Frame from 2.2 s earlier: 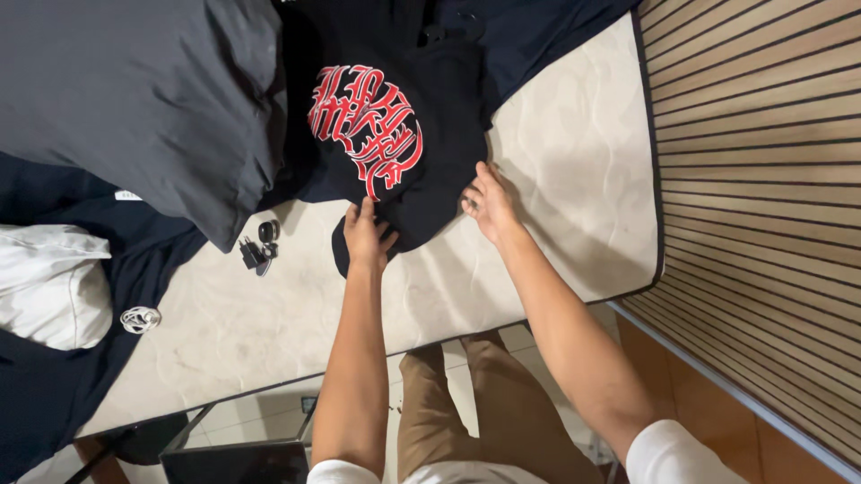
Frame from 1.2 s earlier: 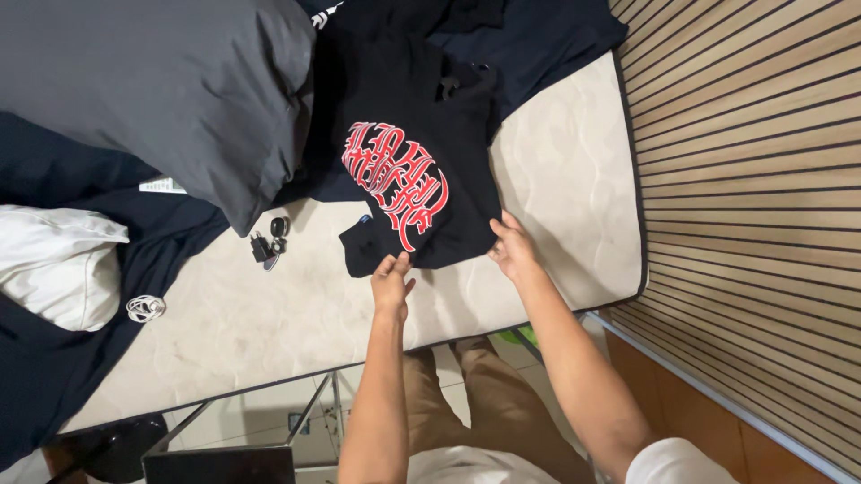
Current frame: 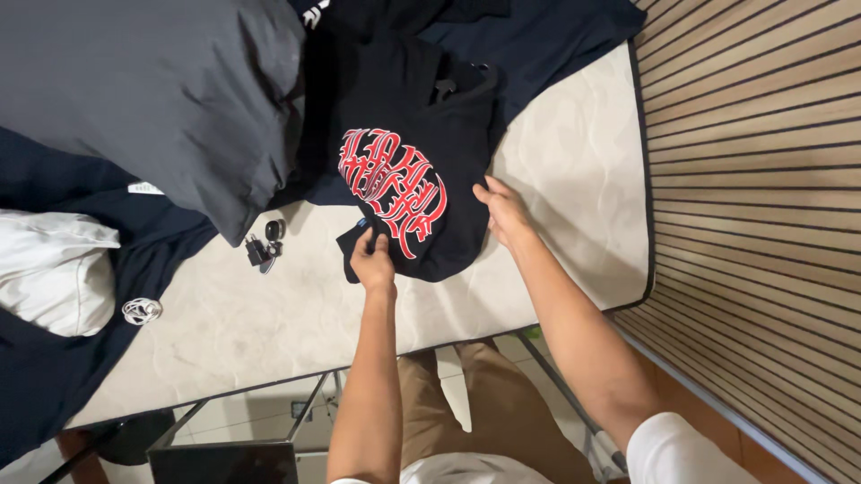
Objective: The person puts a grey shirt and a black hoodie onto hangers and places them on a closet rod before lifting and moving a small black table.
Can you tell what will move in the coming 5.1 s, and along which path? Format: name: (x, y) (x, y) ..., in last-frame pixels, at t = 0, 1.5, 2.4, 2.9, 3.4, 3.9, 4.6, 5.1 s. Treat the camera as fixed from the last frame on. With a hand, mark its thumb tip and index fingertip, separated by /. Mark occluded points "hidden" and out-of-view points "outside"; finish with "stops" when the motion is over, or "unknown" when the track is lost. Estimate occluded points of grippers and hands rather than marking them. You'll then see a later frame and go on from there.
black hoodie with red lettering: (408, 159) (425, 162) (287, 342) (78, 414) (24, 448) outside outside outside
black plastic hanger: (447, 87) outside outside outside outside outside outside outside
left hand: (383, 236)/(376, 229) (263, 131)/(194, 45) (76, 281)/outside outside outside outside outside outside
right hand: (475, 187)/(478, 175) (626, 159)/(602, 86) (541, 251)/(514, 165) (116, 273)/(116, 203) outside outside outside outside

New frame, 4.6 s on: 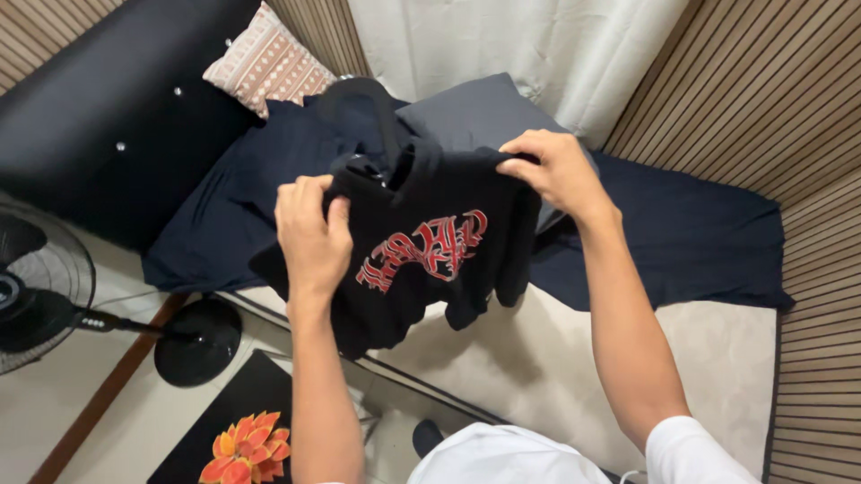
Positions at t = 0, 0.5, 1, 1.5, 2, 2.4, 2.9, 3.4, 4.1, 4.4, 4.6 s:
black hoodie with red lettering: (420, 242) (348, 256) (321, 258) (331, 256) (303, 280) (236, 349) (153, 456) outside outside outside outside
black plastic hanger: (394, 148) (303, 156) (269, 153) (244, 163) (198, 180) (93, 256) outside outside outside outside outside
left hand: (346, 198)/(338, 186) (254, 215)/(241, 208) (221, 222)/(206, 216) (210, 240)/(192, 235) (183, 263)/(158, 262) (93, 358)/(65, 363) outside outside outside outside outside
right hand: (502, 168)/(504, 149) (449, 180)/(449, 148) (411, 198)/(423, 184) (420, 183)/(422, 176) (340, 189)/(327, 149) (234, 221)/(180, 195) (99, 298)/(31, 304) outside outside outside outside

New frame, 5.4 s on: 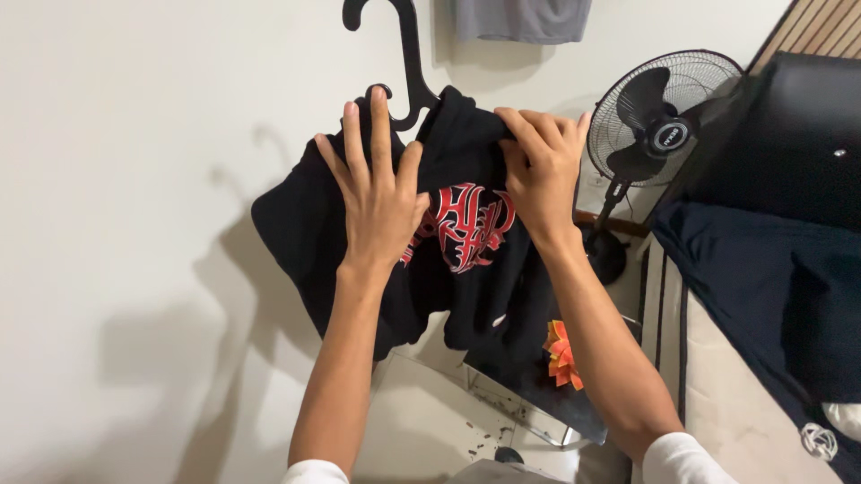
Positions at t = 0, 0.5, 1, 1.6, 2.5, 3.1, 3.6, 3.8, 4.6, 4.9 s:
black hoodie with red lettering: (430, 226) (427, 175) (419, 153) (416, 134) (426, 118) (463, 103) (468, 69) (471, 43) outside outside
black plastic hanger: (417, 90) (414, 43) (424, 23) (431, 9) outside outside outside outside outside outside
left hand: (428, 192)/(416, 157) (428, 143)/(413, 103) (425, 116)/(416, 82) (424, 100)/(420, 68) (436, 86)/(432, 50) (472, 52)/(482, 32) (478, 18)/outside outside outside outside
right hand: (507, 144)/(500, 113) (498, 97)/(494, 67) (499, 84)/(493, 54) (495, 75)/(493, 46) (512, 59)/(510, 27) (555, 41)/(560, 10) (559, 14)/outside outside outside outside

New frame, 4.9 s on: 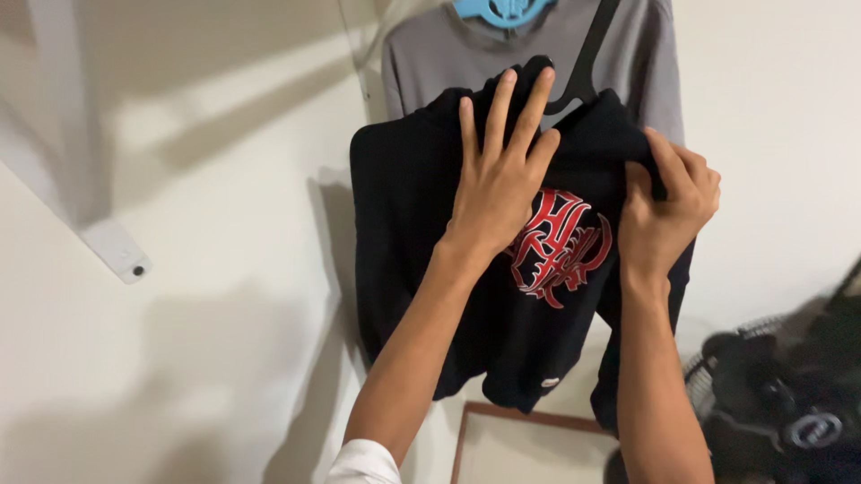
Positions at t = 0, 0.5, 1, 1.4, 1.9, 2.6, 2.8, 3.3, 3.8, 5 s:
black hoodie with red lettering: (518, 249) (501, 184) (496, 180) (492, 176) (497, 178) (531, 159) (539, 153) (535, 153) (540, 154) (555, 158)
black plastic hanger: (580, 83) outside outside outside outside outside outside outside outside hidden
left hand: (527, 161)/(548, 142) (506, 85)/(526, 61) (494, 69)/(513, 45) (491, 66)/(514, 38) (488, 80)/(512, 42) (518, 70)/(529, 24) (518, 67)/(537, 19) (514, 61)/(537, 5) (520, 60)/(535, 30) (543, 187)/(552, 151)
right hand: (633, 171)/(648, 140) (600, 90)/(617, 51) (588, 73)/(604, 37) (589, 67)/(607, 30) (591, 62)/(605, 28) (615, 29)/outside (621, 22)/outside (623, 19)/outside (629, 19)/outside (656, 191)/(675, 160)

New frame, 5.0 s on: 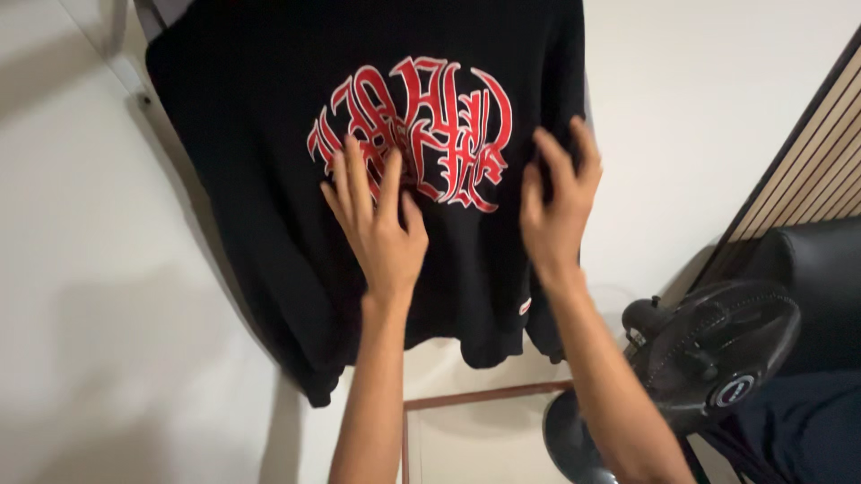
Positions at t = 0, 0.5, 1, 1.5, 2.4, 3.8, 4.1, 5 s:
black hoodie with red lettering: (397, 168) (419, 154) (418, 172) (411, 209) (415, 249) outside stops
left hand: (404, 194)/(398, 152) (445, 238)/(421, 200) (433, 279)/(404, 239) (410, 325)/(415, 320) (371, 374)/(383, 359) outside outside outside
right hand: (531, 169)/(540, 132) (509, 236)/(516, 228) (516, 249)/(527, 248) (526, 308)/(508, 315) (532, 325)/(519, 322) outside outside outside

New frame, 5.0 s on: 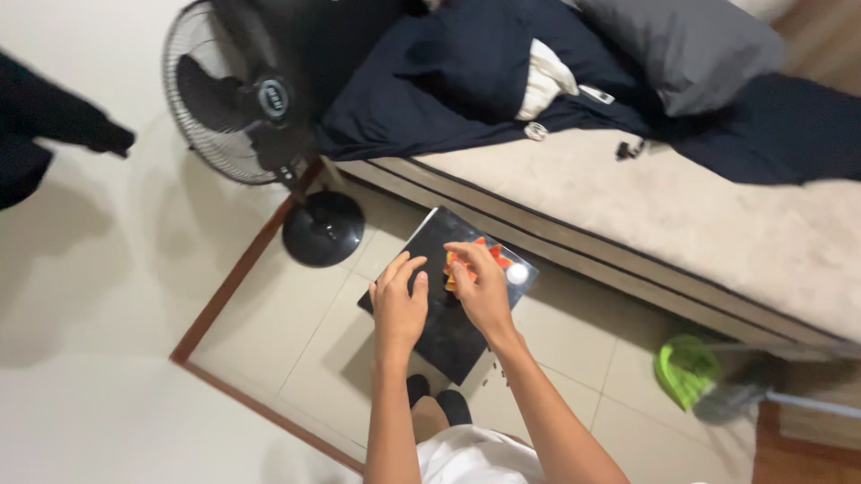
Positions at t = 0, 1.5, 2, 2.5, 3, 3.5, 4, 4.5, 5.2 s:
orange artificial plant: (474, 266) (474, 266) (474, 266) (474, 266) (474, 266) (474, 266) (474, 266) (466, 290) (448, 290)
left hand: (425, 277)/(422, 262) (428, 288)/(431, 276) (488, 296)/(482, 283) (506, 334)/(492, 317) (456, 343)/(470, 327) (455, 321)/(471, 305) (457, 322)/(462, 315) (441, 317)/(452, 304) (449, 330)/(454, 316)
right hand: (454, 264)/(449, 247) (486, 301)/(485, 285) (539, 279)/(532, 265) (535, 302)/(525, 290) (541, 298)/(531, 296) (523, 276)/(514, 278) (502, 265)/(494, 270) (489, 253)/(472, 265) (492, 255)/(476, 266)

